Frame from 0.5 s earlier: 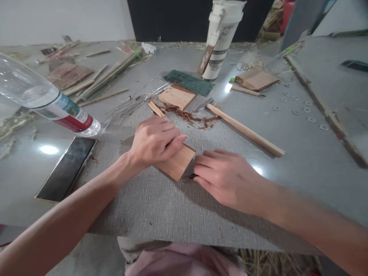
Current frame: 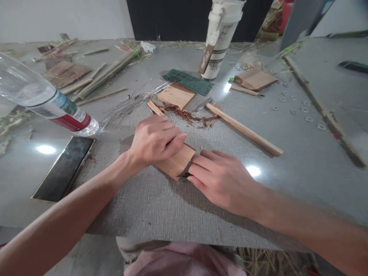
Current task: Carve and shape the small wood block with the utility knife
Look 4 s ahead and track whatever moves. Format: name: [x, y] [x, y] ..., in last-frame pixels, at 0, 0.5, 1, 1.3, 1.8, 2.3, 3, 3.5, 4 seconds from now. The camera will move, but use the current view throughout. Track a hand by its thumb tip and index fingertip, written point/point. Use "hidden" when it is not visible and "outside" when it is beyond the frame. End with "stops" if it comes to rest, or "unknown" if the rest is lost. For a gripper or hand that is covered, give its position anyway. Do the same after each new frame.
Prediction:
right hand: [190, 176]/[193, 177] [194, 175]/[199, 179] [192, 175]/[196, 178] [195, 179]/[201, 182] [193, 177]/[195, 179] [191, 176]/[196, 180] [190, 177]/[193, 179] [195, 177]/[199, 180] [194, 182]/[198, 185]

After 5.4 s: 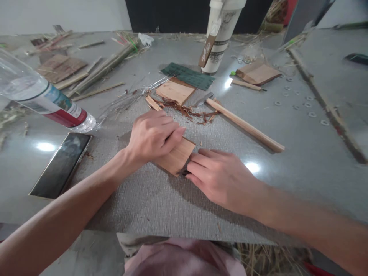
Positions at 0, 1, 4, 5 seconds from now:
square wood block: [170, 150] [171, 150] [163, 140] [173, 140]
black and yellow utility knife: [190, 172] [193, 171] [211, 162] [223, 159]
left hand: [182, 128]/[169, 141] [182, 127]/[169, 141] [159, 109]/[157, 132] [166, 112]/[150, 132]
right hand: [189, 174]/[192, 176] [192, 172]/[199, 176] [199, 160]/[204, 162] [201, 165]/[209, 157]

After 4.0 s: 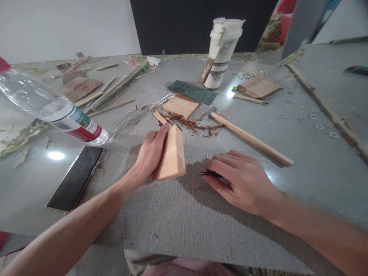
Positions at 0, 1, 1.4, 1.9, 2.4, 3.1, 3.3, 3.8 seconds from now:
square wood block: [171, 155] [181, 155] [189, 160] [187, 159] [186, 154] [191, 156] [190, 157] [186, 157]
black and yellow utility knife: [219, 177] [230, 176] [231, 176] [231, 172] [225, 162] [224, 162] [223, 162] [225, 157]
left hand: [168, 127]/[166, 147] [174, 129]/[160, 148] [181, 135]/[168, 151] [187, 144]/[169, 153] [181, 138]/[169, 151] [192, 149]/[185, 135] [192, 150]/[184, 138] [181, 143]/[180, 138]
right hand: [206, 175]/[211, 176] [209, 180]/[217, 173] [206, 181]/[216, 171] [215, 170]/[219, 167] [211, 165]/[214, 155] [220, 165]/[219, 165] [219, 166]/[219, 165] [220, 161]/[220, 160]

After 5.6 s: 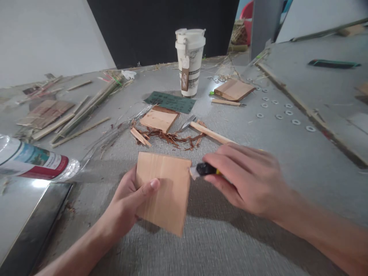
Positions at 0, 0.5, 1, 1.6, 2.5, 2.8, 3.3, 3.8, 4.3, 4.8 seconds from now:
square wood block: [163, 191] [161, 186] [164, 190] [163, 187] [166, 198] [164, 192] [164, 192] [170, 202] [165, 195] [171, 203]
black and yellow utility knife: [214, 170] [210, 182] [211, 178] [220, 166] [228, 155] [212, 179] [212, 179] [232, 144] [214, 180] [236, 139]
left hand: [160, 183]/[161, 172] [157, 173]/[156, 165] [158, 178]/[158, 168] [157, 176]/[158, 167] [162, 186]/[163, 174] [160, 179]/[160, 168] [158, 181]/[159, 169] [164, 188]/[164, 175] [160, 182]/[163, 171] [165, 190]/[165, 176]
right hand: [208, 170]/[209, 163] [204, 191]/[204, 182] [204, 186]/[206, 178] [212, 171]/[209, 165] [217, 158]/[213, 151] [204, 186]/[204, 178] [203, 186]/[205, 174] [221, 148]/[219, 143] [206, 189]/[205, 176] [224, 145]/[223, 140]

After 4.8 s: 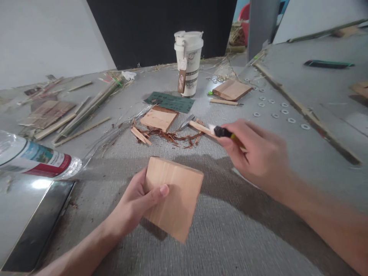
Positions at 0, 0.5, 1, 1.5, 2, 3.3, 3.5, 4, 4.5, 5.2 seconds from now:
square wood block: [172, 197] [162, 181] [164, 183] [162, 183] [161, 182] [161, 180] [162, 182] [167, 187] [182, 214] [157, 171]
black and yellow utility knife: [232, 136] [205, 181] [204, 188] [222, 157] [202, 194] [201, 191] [204, 186] [211, 172] [238, 126] [198, 193]
left hand: [166, 184]/[166, 172] [159, 168]/[158, 163] [161, 170]/[161, 163] [159, 169]/[158, 164] [158, 167]/[159, 160] [158, 167]/[158, 161] [159, 170]/[160, 161] [164, 175]/[166, 166] [174, 199]/[176, 182] [154, 160]/[155, 153]
right hand: [221, 141]/[221, 137] [198, 190]/[201, 181] [196, 200]/[201, 188] [212, 160]/[212, 154] [194, 207]/[198, 193] [194, 200]/[200, 192] [195, 196]/[201, 185] [201, 178]/[206, 169] [226, 129]/[228, 130] [191, 206]/[197, 193]

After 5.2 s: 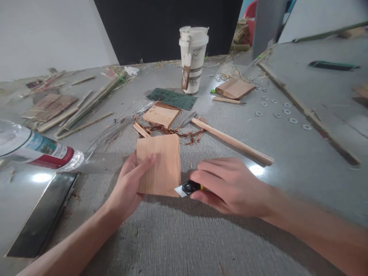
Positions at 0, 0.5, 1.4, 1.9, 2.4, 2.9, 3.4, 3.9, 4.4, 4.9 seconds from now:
square wood block: [159, 166] [161, 169] [162, 170] [163, 172] [164, 174] [169, 183] [166, 180] [171, 186] [172, 186] [159, 166]
black and yellow utility knife: [200, 186] [201, 183] [200, 190] [204, 182] [206, 180] [212, 168] [215, 160] [214, 168] [233, 134] [202, 195]
left hand: [156, 154]/[157, 148] [158, 157]/[160, 152] [160, 157]/[160, 153] [161, 160]/[162, 154] [162, 160]/[162, 155] [165, 167]/[166, 160] [163, 166]/[164, 159] [167, 170]/[169, 165] [169, 171]/[171, 168] [154, 154]/[155, 150]
right hand: [193, 198]/[197, 187] [193, 194]/[200, 182] [194, 204]/[198, 191] [198, 192]/[204, 180] [200, 189]/[203, 179] [201, 179]/[206, 170] [205, 165]/[208, 158] [205, 176]/[208, 166] [224, 136]/[224, 138] [194, 207]/[199, 193]

